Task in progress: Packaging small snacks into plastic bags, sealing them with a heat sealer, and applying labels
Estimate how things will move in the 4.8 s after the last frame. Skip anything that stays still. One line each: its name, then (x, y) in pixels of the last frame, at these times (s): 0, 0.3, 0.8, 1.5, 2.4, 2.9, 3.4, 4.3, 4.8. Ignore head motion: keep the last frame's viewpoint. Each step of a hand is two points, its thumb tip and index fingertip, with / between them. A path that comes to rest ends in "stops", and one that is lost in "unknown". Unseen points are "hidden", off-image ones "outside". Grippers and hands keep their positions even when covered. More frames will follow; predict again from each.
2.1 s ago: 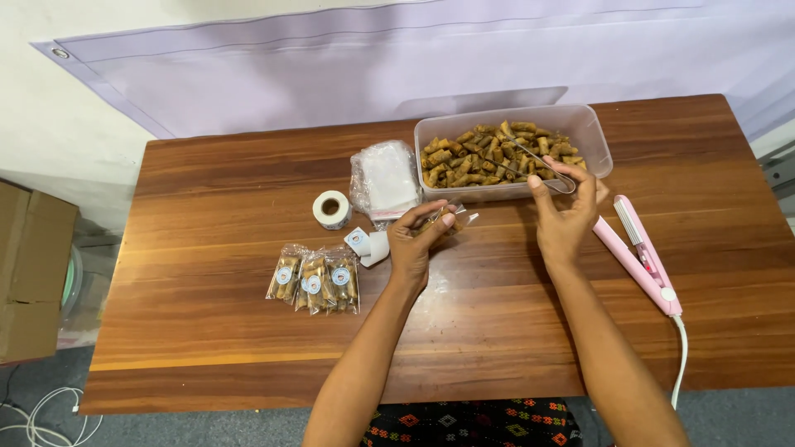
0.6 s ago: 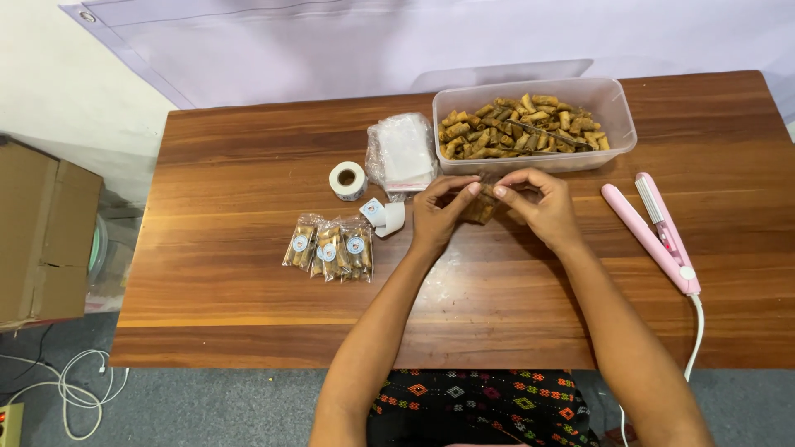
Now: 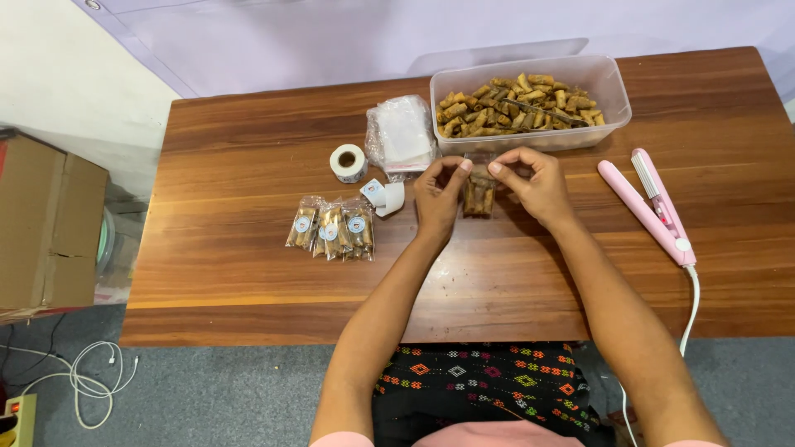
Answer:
small clear bag of snacks: (478, 192) (481, 193) (479, 193) (477, 196) (481, 197) (481, 197) (482, 197) (488, 191) (502, 203)
left hand: (469, 160)/(466, 158) (470, 163)/(467, 161) (473, 164)/(471, 162) (476, 172)/(475, 167) (466, 158)/(470, 162) (480, 169)/(478, 169) (480, 169)/(479, 166) (477, 168)/(480, 169) (498, 179)/(501, 181)
right hand: (489, 167)/(493, 160) (490, 169)/(492, 163) (491, 169)/(495, 165) (491, 175)/(493, 168) (492, 177)/(495, 168) (493, 173)/(493, 165) (495, 172)/(496, 163) (554, 167)/(568, 157) (615, 202)/(674, 181)

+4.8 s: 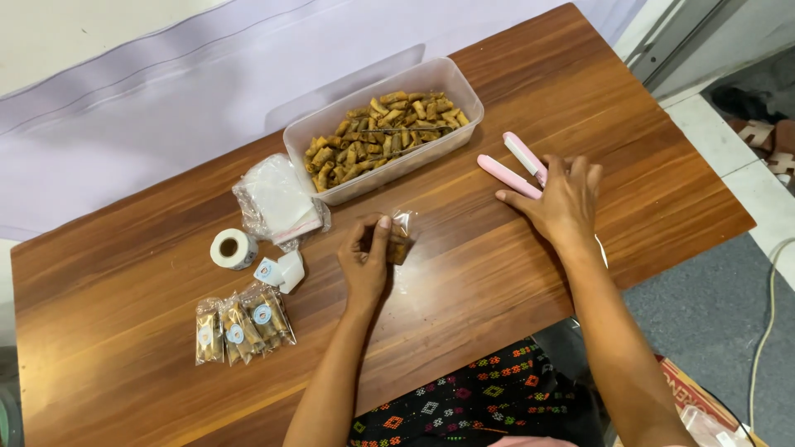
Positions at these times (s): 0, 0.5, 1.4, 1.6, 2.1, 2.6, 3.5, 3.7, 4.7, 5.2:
small clear bag of snacks: (397, 240) (387, 239) (388, 242) (381, 242) (362, 244) stops
pink heat sealer: (532, 181) (473, 190) (418, 193) (416, 194) (414, 213) stops
left hand: (384, 219)/(388, 219) (375, 217)/(378, 215) (377, 218)/(377, 214) (366, 219)/(366, 214) (348, 217)/(349, 213) stops
right hand: (502, 197)/(546, 157) (456, 211)/(473, 172) (402, 220)/(401, 187) (397, 223)/(400, 189) (398, 232)/(412, 208) (401, 233)/(416, 217) stops

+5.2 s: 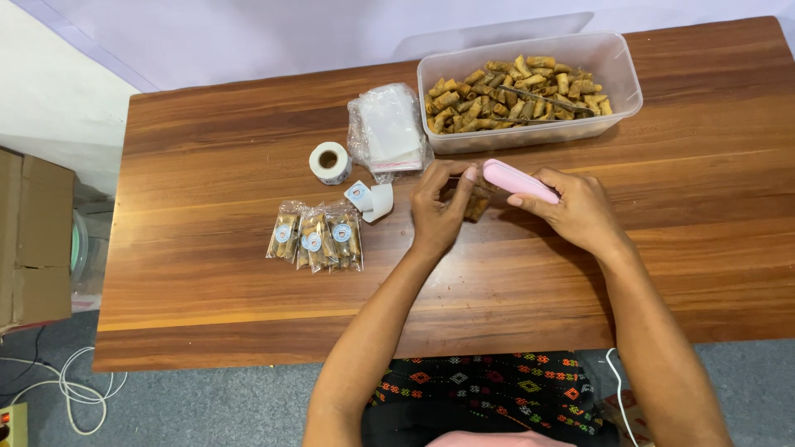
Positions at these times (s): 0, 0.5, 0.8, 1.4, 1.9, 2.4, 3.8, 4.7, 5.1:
small clear bag of snacks: (478, 199) (483, 198) (494, 203) (491, 195) (474, 193) (501, 189) (502, 193) (497, 191) (496, 192)
pink heat sealer: (532, 187) (592, 179) (613, 179) (635, 186) (636, 197) (636, 197) (636, 197) (584, 189) (556, 195)
left hand: (472, 169)/(476, 167) (477, 172)/(479, 172) (486, 176)/(488, 173) (480, 171)/(480, 168) (474, 176)/(474, 170) (497, 186)/(478, 159) (504, 187)/(488, 172) stops
right hand: (514, 200)/(526, 191) (568, 193)/(598, 170) (595, 192)/(625, 171) (594, 177)/(634, 138) (479, 181)/(480, 164) (523, 169)/(518, 167) (582, 188)/(637, 150) (574, 201)/(589, 175) (542, 204)/(560, 188)

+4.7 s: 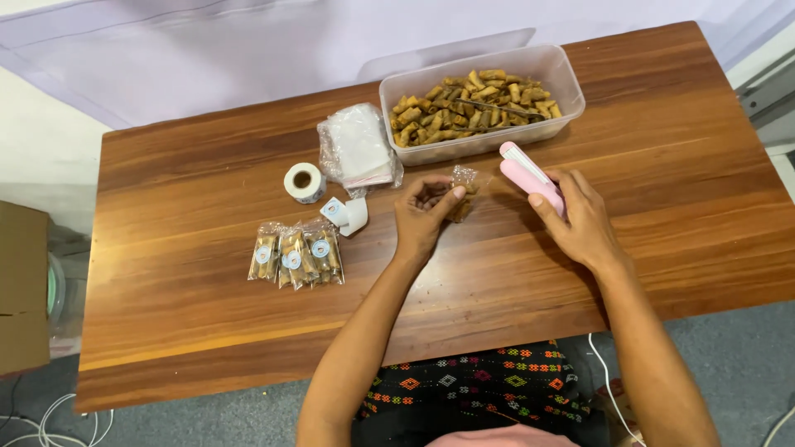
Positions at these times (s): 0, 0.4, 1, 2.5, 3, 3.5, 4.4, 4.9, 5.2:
small clear bag of snacks: (462, 195) (461, 196) (464, 201) (466, 202) (468, 204) (469, 202) (470, 196) (473, 206) (474, 207)
pink heat sealer: (540, 186) (516, 194) (507, 194) (509, 191) (511, 193) (512, 192) (515, 188) (509, 191) (508, 191)
left hand: (467, 191)/(452, 178) (467, 189)/(451, 175) (471, 194)/(456, 179) (473, 197)/(459, 178) (472, 200)/(460, 179) (475, 199)/(462, 178) (473, 196)/(457, 178) (478, 202)/(462, 184) (479, 203)/(463, 184)
right hand: (533, 198)/(544, 173) (505, 204)/(521, 187) (492, 201)/(514, 195) (493, 196)/(516, 195) (493, 197)/(516, 200) (495, 197)/(518, 200) (504, 199)/(520, 191) (492, 199)/(512, 199) (492, 198)/(514, 201)

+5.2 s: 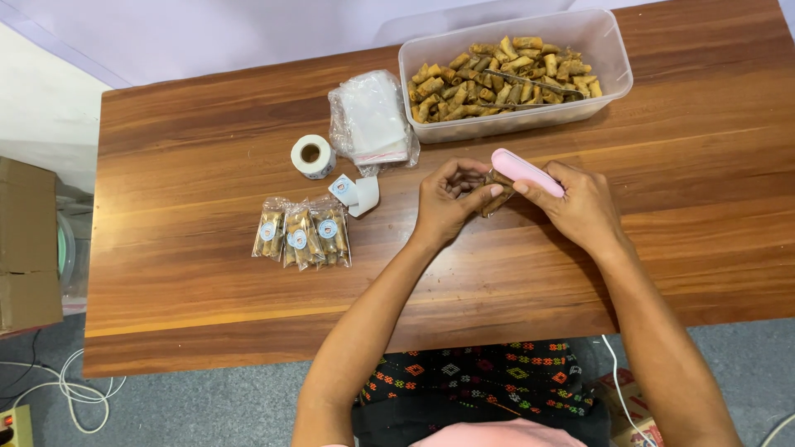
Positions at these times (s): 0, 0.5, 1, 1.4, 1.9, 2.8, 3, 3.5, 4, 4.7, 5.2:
small clear bag of snacks: (497, 194) (497, 194) (497, 194) (499, 182) (505, 182) (498, 179) (484, 177) (495, 184) (479, 207) (474, 208) (464, 216)
pink heat sealer: (537, 179) (538, 180) (538, 179) (563, 164) (622, 163) (646, 187) stops
left hand: (503, 191)/(487, 167) (504, 190)/(488, 169) (504, 190)/(488, 169) (506, 186)/(492, 156) (503, 184)/(489, 154) (494, 176)/(474, 157) (499, 180)/(478, 164) (490, 190)/(484, 180) (482, 183)/(471, 166) (464, 209)/(462, 187) (320, 204)/(309, 203)
right hand: (518, 186)/(542, 190) (518, 188)/(540, 192) (519, 187)/(541, 191) (543, 179)/(567, 154) (597, 177)/(632, 155) (585, 168)/(588, 154) (500, 185)/(494, 169) (509, 169)/(505, 162) (486, 198)/(492, 171) (483, 203)/(497, 171) (406, 197)/(401, 178)

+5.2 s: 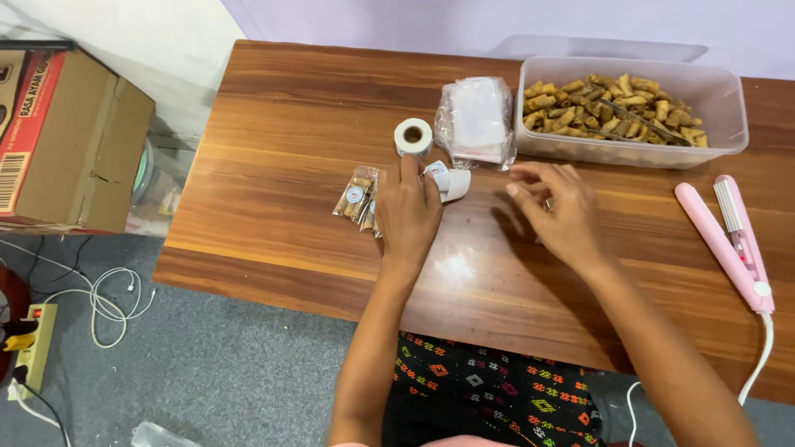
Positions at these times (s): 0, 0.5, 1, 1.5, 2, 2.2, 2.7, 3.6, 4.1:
white label backing strip: (450, 183) (455, 181) (534, 190) (536, 198) (537, 197) (536, 202) (541, 197) (539, 192) (529, 175)
round pale blue sticker: (436, 173) (449, 170) (532, 183) (534, 191) (532, 192) (533, 197) (529, 192) (521, 183) (513, 177)
left hand: (428, 176)/(421, 173) (438, 189)/(432, 168) (528, 181)/(518, 167) (535, 190)/(517, 179) (530, 192)/(516, 178) (533, 193)/(519, 177) (534, 195)/(521, 181) (522, 183)/(508, 175) (511, 187)/(498, 166)
right hand: (510, 191)/(512, 172) (459, 172)/(458, 154) (552, 185)/(552, 169) (546, 202)/(557, 182) (547, 203)/(556, 195) (544, 207)/(557, 195) (546, 207)/(552, 195) (544, 207)/(548, 207) (539, 186)/(552, 173)

